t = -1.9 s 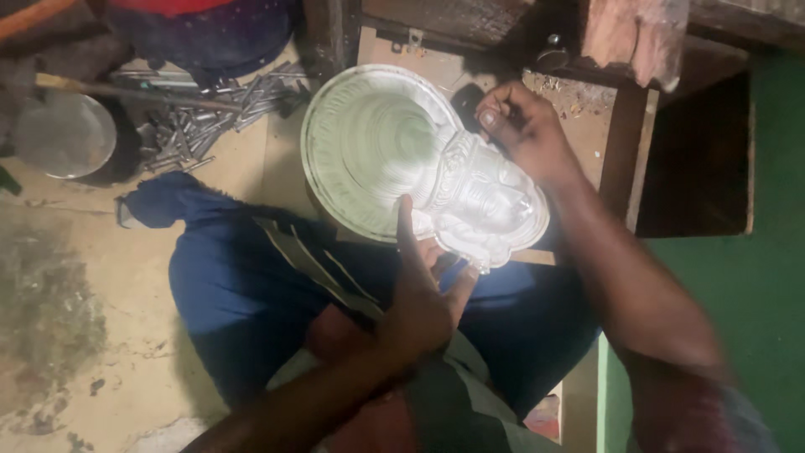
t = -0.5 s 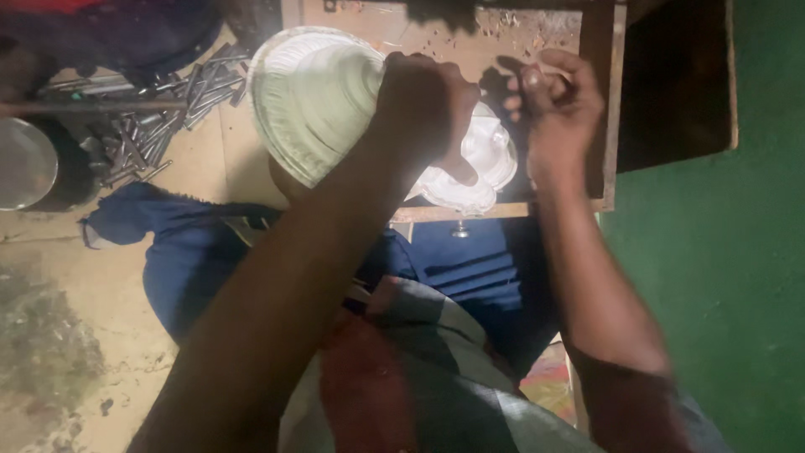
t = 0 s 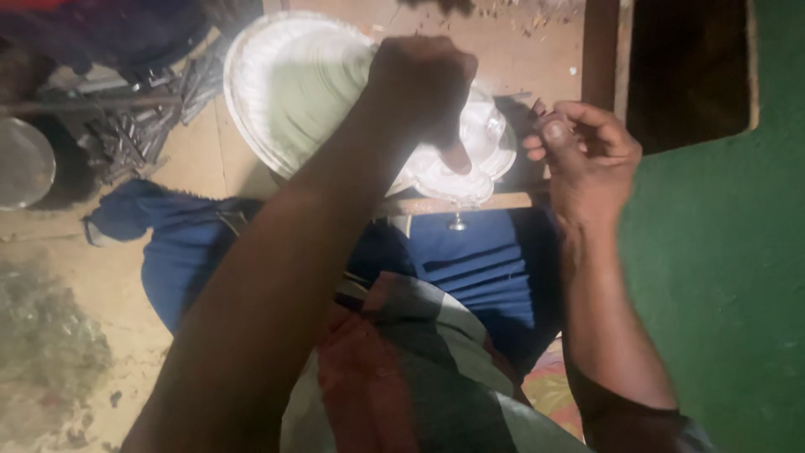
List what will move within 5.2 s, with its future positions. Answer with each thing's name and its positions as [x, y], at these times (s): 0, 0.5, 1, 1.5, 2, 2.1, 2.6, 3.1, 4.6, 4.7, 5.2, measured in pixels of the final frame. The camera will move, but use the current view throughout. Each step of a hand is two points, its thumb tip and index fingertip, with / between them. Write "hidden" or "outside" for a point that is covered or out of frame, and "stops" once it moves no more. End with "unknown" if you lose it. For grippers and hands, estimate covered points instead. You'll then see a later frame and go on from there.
silver deity idol with round base: [365, 111] [351, 110] [355, 120] [352, 123] [361, 101] [351, 91] [351, 96] [353, 110] [359, 106] [358, 122] [356, 115]
small reddish sandpaper piece: [553, 120] [488, 116] [486, 122] [487, 124] [488, 118] [489, 117] [491, 112] [499, 112] [491, 119] [491, 124] [492, 117]
left hand: [452, 163]/[448, 92] [447, 153]/[452, 81] [449, 162]/[464, 80] [456, 140]/[464, 81] [479, 94]/[474, 81] [479, 100]/[473, 78] [458, 141]/[474, 84] [444, 164]/[451, 102] [456, 150]/[465, 89] [460, 139]/[470, 89] [467, 126]/[470, 89]
right hand: [552, 118]/[561, 105] [488, 124]/[498, 115] [486, 123]/[495, 114] [483, 123]/[496, 115] [495, 108]/[505, 98] [484, 112]/[492, 102] [494, 128]/[497, 118] [502, 123]/[508, 114] [487, 128]/[498, 120] stops

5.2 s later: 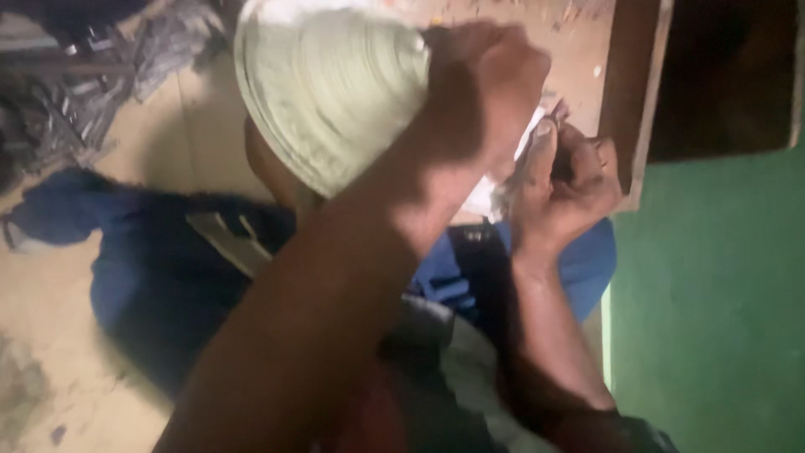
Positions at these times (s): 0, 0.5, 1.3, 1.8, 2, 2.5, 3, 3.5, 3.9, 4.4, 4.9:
silver deity idol with round base: [384, 103] [383, 84] [405, 103] [393, 106] [386, 99] [382, 102] [412, 99] [414, 99] [409, 104] [375, 99] [375, 94]
small reddish sandpaper piece: [550, 120] [550, 110] [569, 118] [550, 140] [552, 127] [589, 79] [586, 87] [603, 103] [608, 122] [538, 132] [564, 134]
left hand: [514, 126]/[527, 84] [518, 125]/[535, 77] [515, 126]/[536, 75] [495, 157]/[518, 92] [507, 147]/[525, 93] [533, 153]/[525, 127] [505, 180]/[505, 98] [494, 177]/[497, 86] [488, 169]/[492, 84] [475, 170]/[484, 87] [474, 170]/[486, 86]
right hand: [544, 136]/[554, 130] [549, 126]/[561, 121] [559, 116]/[566, 110] [551, 145]/[558, 141] [551, 132]/[559, 125] [595, 94]/[595, 93] [592, 102]/[597, 103] [596, 114]/[601, 120] [612, 127]/[629, 125] [529, 150]/[541, 130] [578, 147]/[578, 134]

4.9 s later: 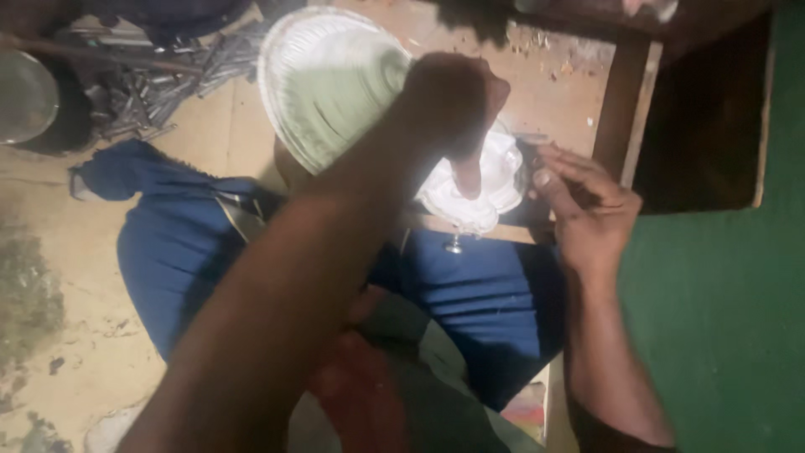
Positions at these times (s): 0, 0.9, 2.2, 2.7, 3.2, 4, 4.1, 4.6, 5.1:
silver deity idol with round base: [385, 116] [388, 118] [397, 115] [393, 118] [409, 118] [416, 124] stops
small reddish sandpaper piece: [538, 164] [557, 172] [546, 161] [534, 151] [535, 144] [556, 117] [557, 115] [567, 117] [582, 132]
left hand: [461, 187]/[477, 120] [530, 158]/[525, 155] [535, 159]/[529, 148] [521, 135]/[530, 136] [530, 134]/[532, 130] [555, 114]/[568, 78] [559, 114]/[579, 79] [561, 122]/[578, 109] [591, 130]/[623, 107]
right hand: [549, 176]/[549, 164] [537, 185]/[565, 155] [567, 166]/[564, 160] [554, 148]/[561, 125] [540, 149]/[544, 137] [557, 135]/[570, 116] [554, 128]/[570, 115] [572, 112]/[599, 104] [579, 130]/[574, 130]

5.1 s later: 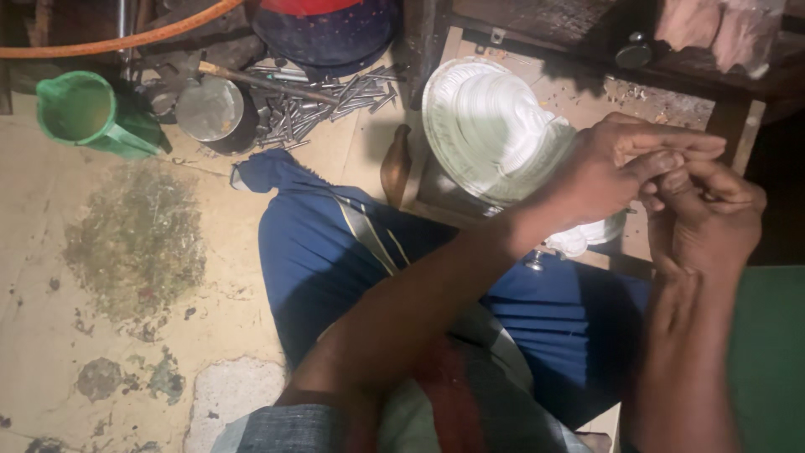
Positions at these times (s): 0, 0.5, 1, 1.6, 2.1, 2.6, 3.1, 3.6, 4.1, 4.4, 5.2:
silver deity idol with round base: [516, 151] [516, 151] [516, 151] [507, 144] [496, 141] [496, 141] [504, 162] [501, 151] [501, 148] [494, 147] [494, 147]
small reddish sandpaper piece: [674, 166] [675, 177] [667, 171] [624, 205] [596, 191] [594, 188] [604, 221] [602, 215] [604, 196] stops
left hand: [683, 166]/[717, 146] [683, 172]/[687, 172] [669, 156]/[667, 156] [612, 149]/[601, 155] [595, 147]/[586, 151] [596, 144]/[594, 143] [600, 152]/[597, 149] [593, 147]/[588, 148] [598, 142]/[586, 143] [594, 154]/[585, 150] [593, 184]/[583, 182]
right hand: [671, 163]/[666, 164] [675, 177]/[681, 172] [669, 179]/[672, 167] [628, 214]/[632, 201] [597, 202]/[606, 189] [592, 188]/[599, 174] [619, 224]/[628, 212] [612, 205]/[615, 195] [605, 203]/[610, 184] [587, 196]/[597, 175] [591, 245]/[602, 218]

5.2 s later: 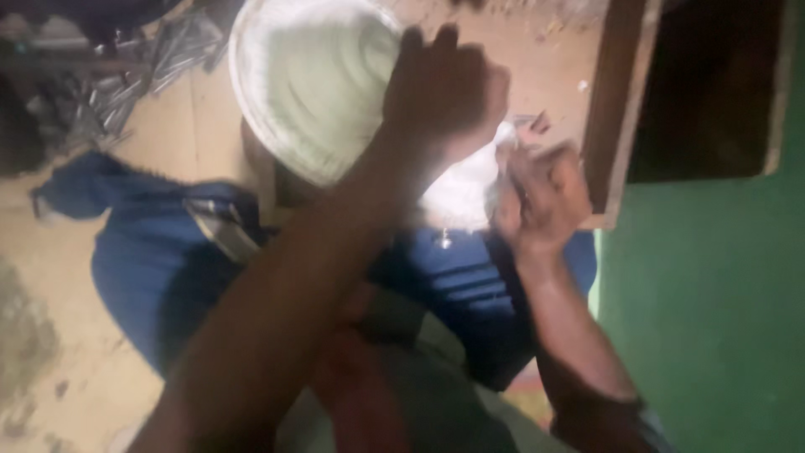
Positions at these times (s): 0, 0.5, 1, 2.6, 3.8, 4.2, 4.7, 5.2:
silver deity idol with round base: [367, 107] [371, 106] [354, 93] [392, 113] [396, 98] [406, 106] [400, 108] [398, 125]
small reddish sandpaper piece: [504, 150] [523, 152] [490, 134] [522, 170] [539, 138] [541, 140] [543, 142] [533, 142]
left hand: [494, 132]/[484, 129] [487, 116]/[476, 120] [494, 118]/[482, 110] [503, 99]/[491, 105] [520, 117]/[520, 117] [535, 104]/[539, 109] [521, 123]/[524, 124] [516, 123]/[516, 129]
right hand: [500, 212]/[507, 180] [522, 190]/[524, 169] [505, 186]/[506, 169] [527, 178]/[533, 156] [544, 142]/[535, 149] [541, 146]/[535, 150] [547, 149]/[539, 157] [554, 154]/[551, 154]

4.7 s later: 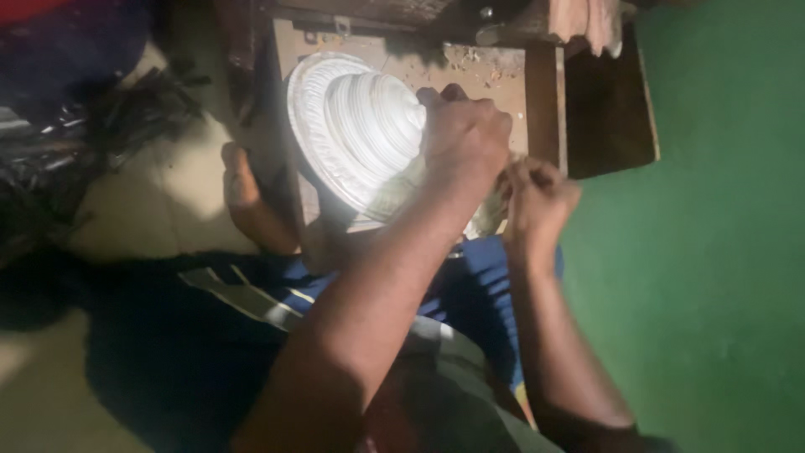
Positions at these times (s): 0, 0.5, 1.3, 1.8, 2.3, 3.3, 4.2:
silver deity idol with round base: [392, 148] [388, 163] [411, 159] [393, 156] [385, 154] [399, 135] [394, 156]
small reddish sandpaper piece: [513, 165] [503, 166] [542, 163] [504, 180] [497, 184] hidden [506, 174]
left hand: [496, 151]/[496, 153] [487, 152]/[487, 157] [497, 142]/[465, 152] [483, 145]/[465, 150] [489, 153]/[470, 159] [501, 158]/[497, 149] [473, 144]/[462, 144]
right hand: [517, 169]/[511, 176] [521, 173]/[518, 174] [543, 171]/[545, 157] [514, 191]/[519, 173] [503, 198]/[506, 182] [516, 188]/[515, 178] [510, 186]/[519, 174]

